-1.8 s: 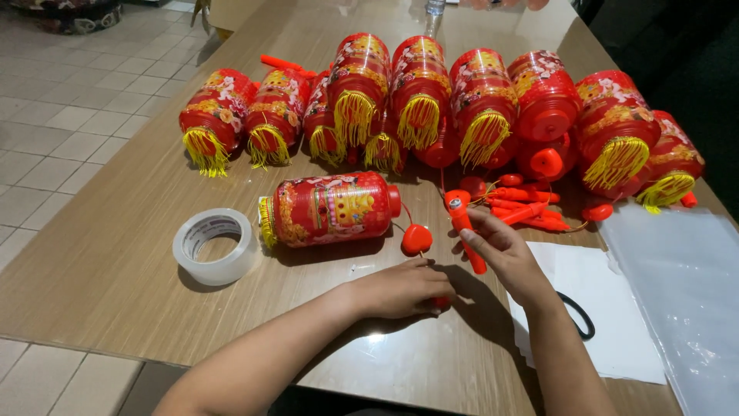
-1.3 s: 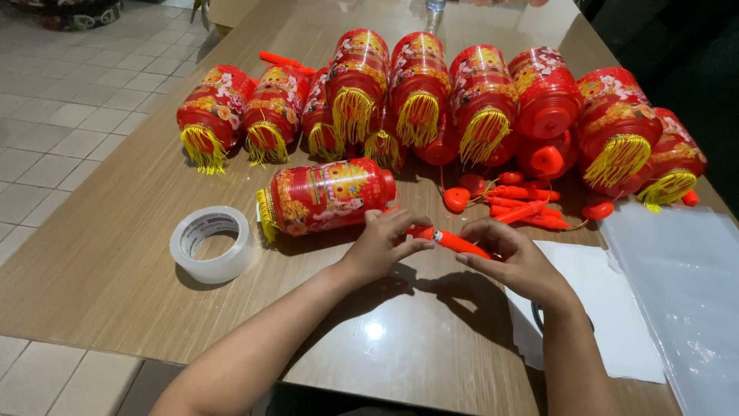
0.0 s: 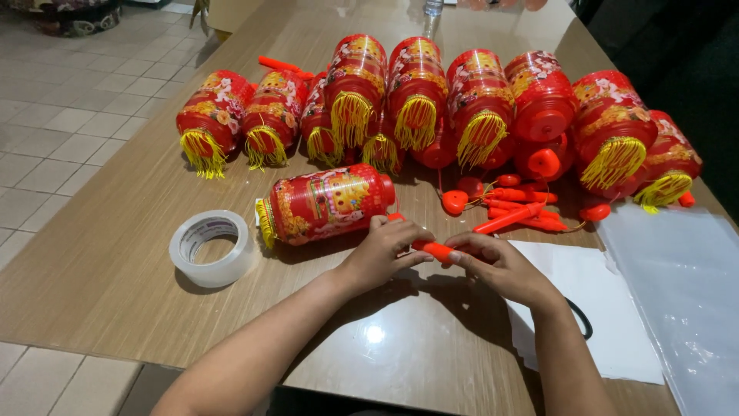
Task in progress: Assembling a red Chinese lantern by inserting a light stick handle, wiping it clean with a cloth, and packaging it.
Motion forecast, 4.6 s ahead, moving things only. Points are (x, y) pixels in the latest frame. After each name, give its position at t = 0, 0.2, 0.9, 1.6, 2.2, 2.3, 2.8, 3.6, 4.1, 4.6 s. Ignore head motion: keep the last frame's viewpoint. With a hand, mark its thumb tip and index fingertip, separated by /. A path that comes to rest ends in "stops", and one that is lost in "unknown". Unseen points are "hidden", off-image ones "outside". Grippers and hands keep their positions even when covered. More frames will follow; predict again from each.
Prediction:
left hand: (432, 260)/(435, 240) (432, 261)/(436, 240) (428, 254)/(430, 233) (428, 251)/(429, 230) (427, 249)/(428, 228) (426, 248)/(427, 227) (426, 247)/(427, 228) stops
right hand: (451, 260)/(440, 247) (448, 269)/(446, 244) (450, 276)/(451, 249) (457, 255)/(450, 252) (456, 262)/(451, 249) (456, 256)/(448, 248) (457, 252)/(450, 245) (455, 249)/(446, 256) (453, 250)/(440, 261) (445, 266)/(440, 249)

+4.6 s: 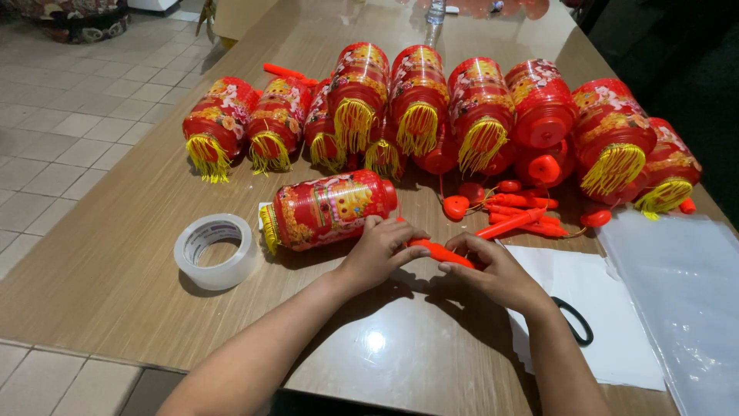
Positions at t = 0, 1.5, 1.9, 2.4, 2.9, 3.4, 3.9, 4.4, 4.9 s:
red light stick handle: (451, 258) (445, 258) (447, 260) (445, 259) (442, 255) (445, 253) (448, 247) (460, 240) (454, 235)
red handle cap with corded heart charm: (418, 243) (417, 243) (416, 246) (417, 247) (417, 238) (418, 237) (421, 229) (438, 220) (433, 214)
left hand: (430, 253)/(429, 237) (430, 259)/(428, 239) (431, 258)/(420, 244) (434, 257)/(427, 238) (426, 246)/(427, 231) (428, 252)/(426, 227) (407, 229)/(396, 195) (379, 242)/(364, 180) (370, 238)/(363, 180)
right hand: (445, 270)/(441, 253) (442, 258)/(432, 267) (433, 268)/(424, 252) (430, 262)/(425, 260) (436, 257)/(420, 246) (437, 254)/(422, 245) (445, 249)/(430, 246) (454, 241)/(444, 248) (453, 239)/(439, 237)

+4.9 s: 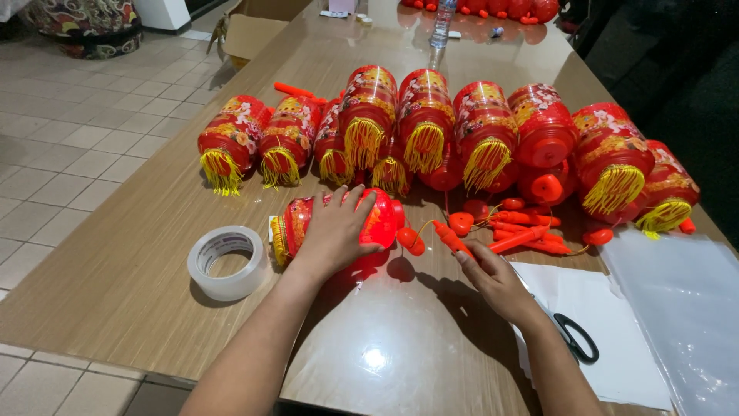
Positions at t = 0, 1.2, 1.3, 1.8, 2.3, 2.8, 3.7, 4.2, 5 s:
red light stick handle: (462, 250) (476, 251) (478, 248) (475, 242) (472, 239) (493, 231) (498, 231) (475, 235) (448, 276)
red handle cap with corded heart charm: (441, 229) (457, 231) (458, 228) (458, 224) (456, 218) (481, 207) (487, 208) (464, 210) (421, 258)
left hand: (379, 252)/(373, 195) (381, 251)/(374, 194) (382, 250)/(374, 194) (379, 251)/(373, 194) (381, 251)/(373, 194) (381, 251)/(373, 196) (382, 254)/(376, 197) (377, 251)/(373, 194) (427, 272)/(419, 255)
right hand: (461, 253)/(447, 251) (463, 244)/(455, 255) (462, 241)/(464, 258) (474, 239)/(467, 259) (470, 243)/(459, 250) (495, 228)/(484, 249) (498, 226)/(490, 253) (477, 241)/(463, 243) (443, 283)/(432, 262)

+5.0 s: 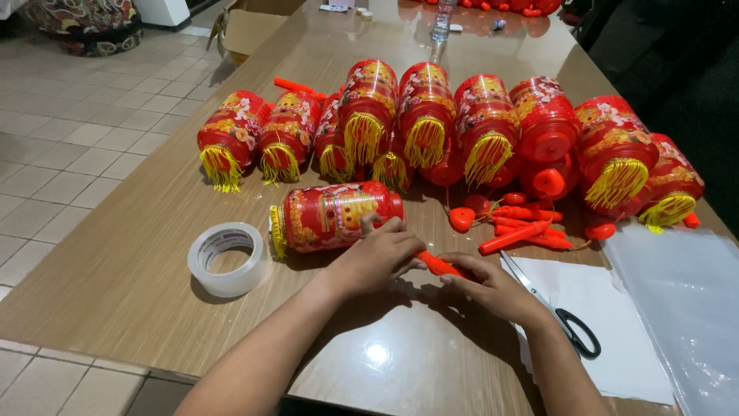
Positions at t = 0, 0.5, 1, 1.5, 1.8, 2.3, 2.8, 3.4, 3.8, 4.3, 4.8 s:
red light stick handle: (449, 272) (446, 265) (449, 264) (449, 265) (448, 266) (450, 267) (452, 267) (476, 247) (467, 252) (480, 245) (483, 241)
red handle cap with corded heart charm: (421, 254) (417, 251) (422, 254) (422, 253) (418, 256) (419, 257) (419, 257) (443, 291) (348, 293) stops
small blue and white battery: hidden hidden hidden hidden hidden hidden hidden (457, 230) (441, 254) (432, 238) (429, 252)
left hand: (428, 268)/(419, 251) (427, 270)/(420, 247) (430, 274)/(426, 246) (428, 272)/(421, 247) (430, 266)/(413, 253) (428, 264)/(419, 251) (427, 253)/(410, 253) (442, 302)/(432, 266) (444, 268)/(441, 243) (430, 245)/(425, 235) (431, 256)/(437, 244)
right hand: (444, 279)/(432, 258) (440, 270)/(433, 260) (448, 282)/(448, 264) (446, 280)/(439, 265) (446, 281)/(437, 264) (442, 280)/(436, 263) (446, 280)/(440, 261) (456, 252)/(464, 235) (460, 262)/(457, 243) (469, 256)/(470, 236) (469, 249)/(476, 229)

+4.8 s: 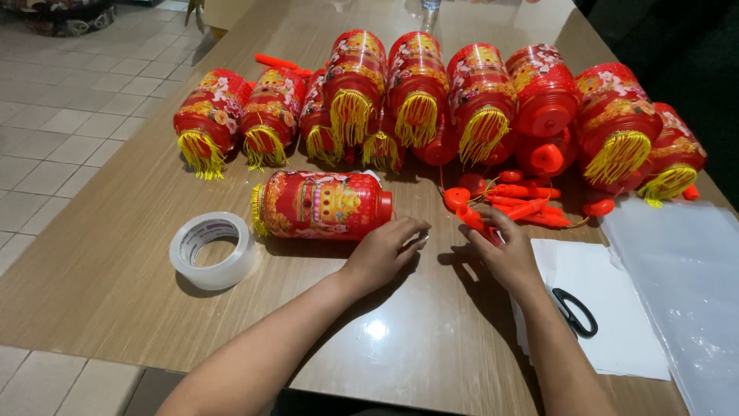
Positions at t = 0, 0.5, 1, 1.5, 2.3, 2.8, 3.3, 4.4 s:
red light stick handle: (478, 224) (476, 228) (473, 225) (465, 226) (491, 215) (501, 214) (499, 215) (460, 236)
red handle cap with corded heart charm: (339, 281) (339, 281) (339, 281) (339, 281) (339, 281) (339, 281) (339, 281) (409, 235)
left hand: (424, 242)/(430, 229) (422, 246)/(430, 226) (433, 237)/(433, 218) (411, 216)/(455, 246) (421, 226)/(415, 212) (420, 227)/(420, 227) (409, 227)/(411, 217) (422, 253)/(422, 230)
right hand: (463, 232)/(470, 211) (459, 235)/(462, 214) (466, 237)/(463, 216) (463, 235)/(451, 220) (477, 220)/(488, 202) (483, 213)/(497, 197) (482, 215)/(496, 200) (446, 252)/(453, 219)

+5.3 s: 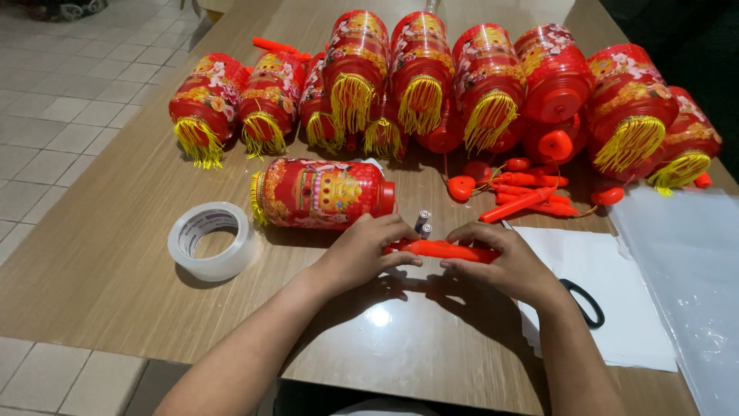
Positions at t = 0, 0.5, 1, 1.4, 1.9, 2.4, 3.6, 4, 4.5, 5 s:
red light stick handle: (460, 252) (458, 255) (455, 254) (455, 254) (445, 251) (440, 250) (444, 245) (446, 242) (441, 241) (453, 240)
red handle cap with corded heart charm: (406, 246) (406, 248) (405, 249) (405, 249) (403, 249) (396, 242) (398, 238) (398, 235) stops
left hand: (421, 261)/(418, 242) (421, 262)/(418, 240) (421, 262)/(417, 241) (422, 256)/(416, 247) (412, 229)/(393, 259) (405, 230)/(389, 243) (414, 255)/(415, 232) (412, 251)/(413, 227) (411, 247)/(409, 223) (411, 246)/(409, 221)
right hand: (448, 268)/(441, 242) (446, 269)/(440, 243) (444, 264)/(436, 249) (441, 268)/(434, 246) (435, 267)/(430, 246) (425, 260)/(425, 241) (458, 238)/(446, 254) (464, 231)/(457, 253) (457, 240)/(451, 254) (450, 252)/(446, 233)

